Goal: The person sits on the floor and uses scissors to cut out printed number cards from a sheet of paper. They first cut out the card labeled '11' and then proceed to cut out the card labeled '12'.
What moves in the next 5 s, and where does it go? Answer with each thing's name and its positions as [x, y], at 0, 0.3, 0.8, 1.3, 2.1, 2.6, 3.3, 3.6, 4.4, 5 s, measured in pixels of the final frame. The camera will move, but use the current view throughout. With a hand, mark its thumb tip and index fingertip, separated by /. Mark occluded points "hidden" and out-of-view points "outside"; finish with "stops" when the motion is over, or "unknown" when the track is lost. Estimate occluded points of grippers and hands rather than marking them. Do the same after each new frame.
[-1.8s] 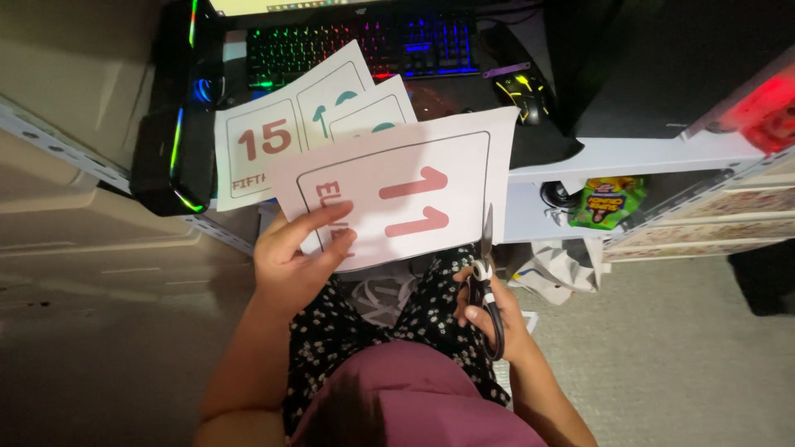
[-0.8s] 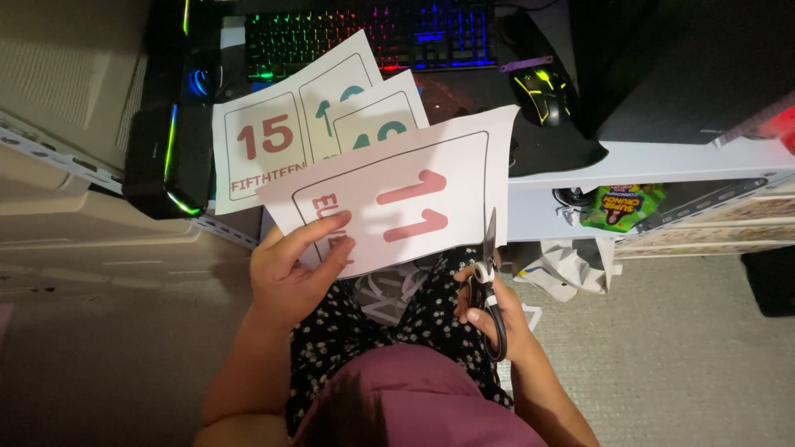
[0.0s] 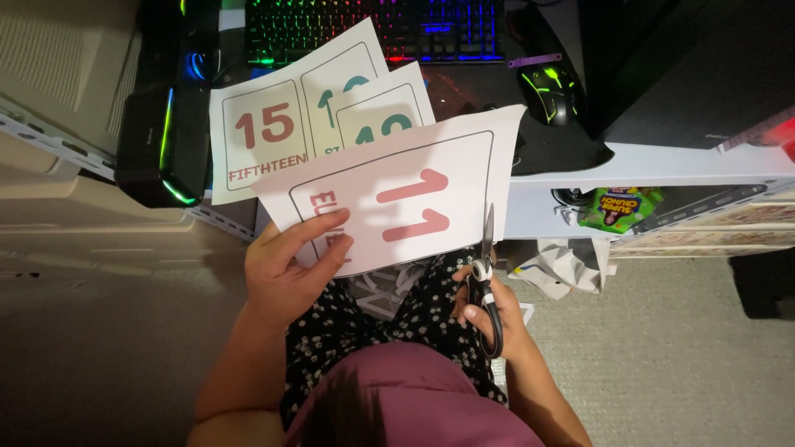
white paper card with pink number 11: [390, 200] [388, 199] [389, 201] [388, 201] [396, 210] [395, 215] [396, 225] [396, 226] [406, 235] [408, 243]
black-handled scissors: [482, 273] [481, 273] [481, 272] [480, 271] [484, 272] [482, 272] [484, 274] [485, 275] [490, 283] [493, 299]
left hand: [348, 236]/[345, 217] [345, 236]/[344, 217] [346, 239]/[344, 220] [348, 238]/[343, 219] [356, 244]/[352, 225] [351, 247]/[346, 228] [351, 257]/[347, 237] [348, 258]/[347, 237] [354, 265]/[351, 245] [356, 271]/[358, 254]

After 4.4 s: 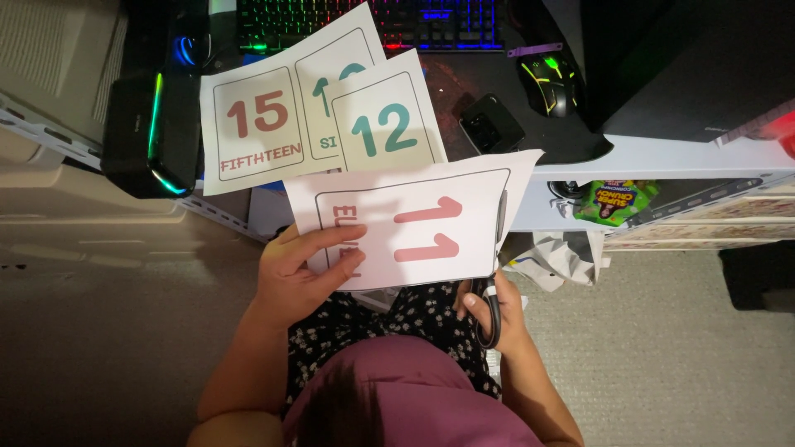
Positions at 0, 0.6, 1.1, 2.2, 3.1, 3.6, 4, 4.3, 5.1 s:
white paper card with pink number 11: [409, 227] [411, 236] [409, 239] [417, 243] [385, 196] [421, 163] [419, 162] [413, 170] [397, 175]
black-handled scissors: [492, 276] [495, 292] [493, 295] [498, 311] [490, 262] [499, 257] [520, 237] [522, 231] [503, 225]
left hand: [356, 258]/[352, 237] [358, 263]/[360, 246] [358, 266]/[359, 246] [368, 267]/[369, 247] [317, 217]/[308, 207] [431, 229]/[412, 181] [437, 228]/[409, 191] [434, 242]/[403, 197] [422, 244]/[390, 204]
right hand: [464, 294]/[459, 275] [466, 297]/[461, 281] [465, 296]/[461, 282] [469, 295]/[470, 291] [464, 293]/[460, 272] [468, 288]/[465, 259] [486, 272]/[496, 224] [480, 266]/[497, 209] [455, 262]/[467, 213]

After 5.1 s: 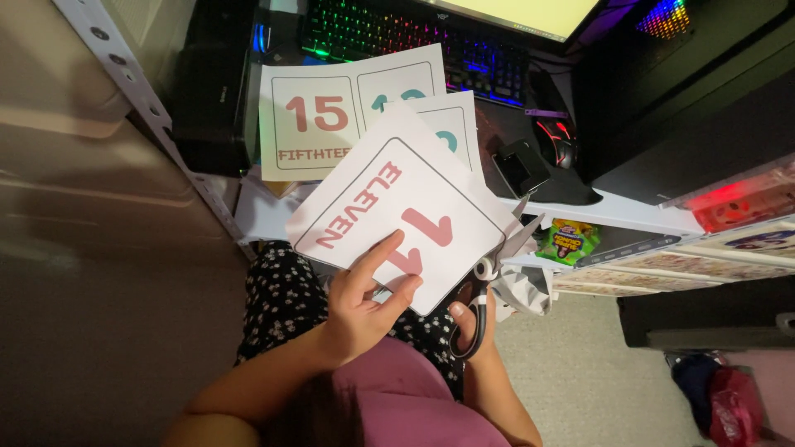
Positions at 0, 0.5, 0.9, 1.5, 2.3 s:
right hand: [440, 300]/[451, 256] [448, 305]/[456, 261] [441, 297]/[452, 270] [442, 292]/[451, 275] [453, 305]/[448, 293]

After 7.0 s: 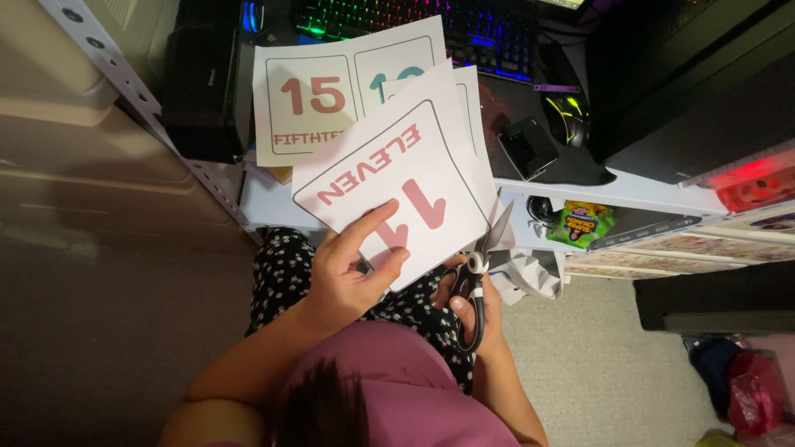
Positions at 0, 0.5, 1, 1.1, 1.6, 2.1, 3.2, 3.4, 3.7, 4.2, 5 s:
white paper card with pink number 11: hidden hidden [386, 176] [386, 174] [390, 160] [403, 158] [410, 160] [409, 159] [410, 159] [413, 164] [421, 181]
black-handled scissors: [477, 264] [476, 265] [471, 269] [470, 269] [462, 273] [458, 279] stops
right hand: [452, 300]/[446, 264] [451, 301]/[444, 267] [448, 306]/[441, 272] [447, 307]/[441, 274] [444, 312]/[436, 278] [440, 319]/[432, 285] [439, 317]/[431, 289] stops

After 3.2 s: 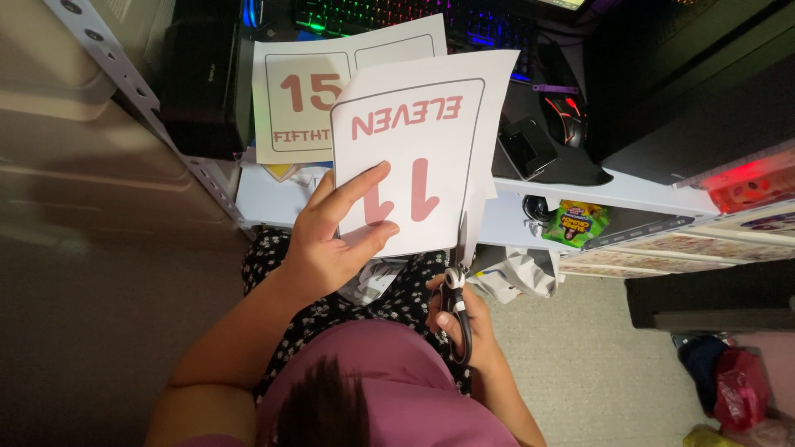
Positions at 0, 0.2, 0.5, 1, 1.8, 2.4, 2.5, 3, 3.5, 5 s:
white paper card with pink number 11: [412, 158] [411, 157] [412, 157] [415, 162] [423, 179] [438, 198] [438, 198] [437, 216] [436, 217] [442, 249]
black-handled scissors: [455, 279] [454, 279] [454, 278] [453, 279] [456, 277] [463, 288] [463, 288] [468, 299] [466, 301] [477, 328]
left hand: [392, 226]/[382, 171] [391, 225]/[381, 170] [393, 224]/[383, 167] [395, 227]/[387, 171] [399, 239]/[396, 187] [407, 254]/[407, 204] [407, 254]/[407, 204] [416, 260]/[418, 209] [416, 262]/[419, 212] [419, 288]/[427, 239]
right hand: [438, 315]/[430, 288] [437, 316]/[429, 288] [438, 315]/[430, 288] [437, 314]/[429, 288] [436, 311]/[429, 288] [441, 307]/[431, 291] [440, 306]/[431, 290] [442, 306]/[437, 294] [441, 305]/[440, 298] [450, 310]/[450, 279]

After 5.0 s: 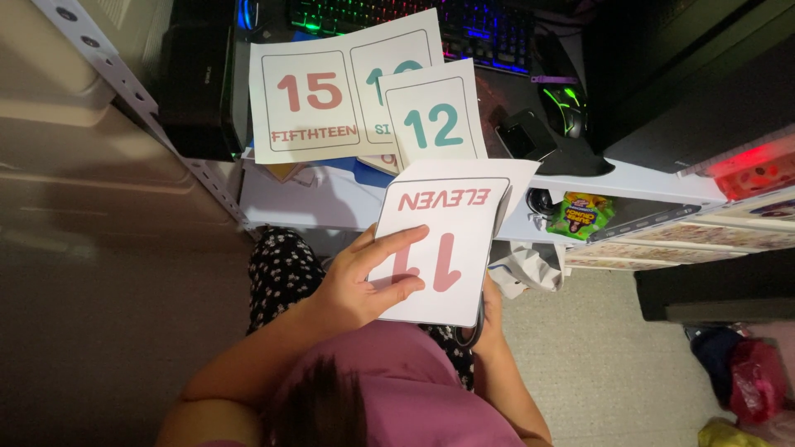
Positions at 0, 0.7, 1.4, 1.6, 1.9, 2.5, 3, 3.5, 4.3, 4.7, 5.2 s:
white paper card with pink number 11: [440, 242] [443, 250] [447, 235] [441, 204] [423, 193] [389, 179] [375, 161] [405, 187] [412, 202] [409, 204] [416, 204]
black-handled scissors: [478, 322] [485, 314] [487, 303] [491, 249] [488, 252] [479, 258] [463, 257] [481, 257] stops
left hand: [418, 282]/[424, 232] [420, 288]/[426, 240] [411, 291]/[411, 226] [387, 261]/[388, 224] [368, 235]/[348, 197] [351, 215]/[335, 195] [347, 220]/[339, 201] [383, 247]/[367, 219] [388, 263]/[372, 240] [387, 263]/[370, 239] [403, 277]/[381, 244]
right hand: [451, 304]/[450, 273] [455, 290]/[457, 273] [466, 280]/[465, 261] [459, 277]/[457, 255] [456, 282]/[452, 259] [446, 292]/[450, 250] [433, 290]/[439, 250] [456, 302]/[448, 248] [466, 300]/[459, 241] [465, 300]/[456, 242] [458, 285]/[453, 240]

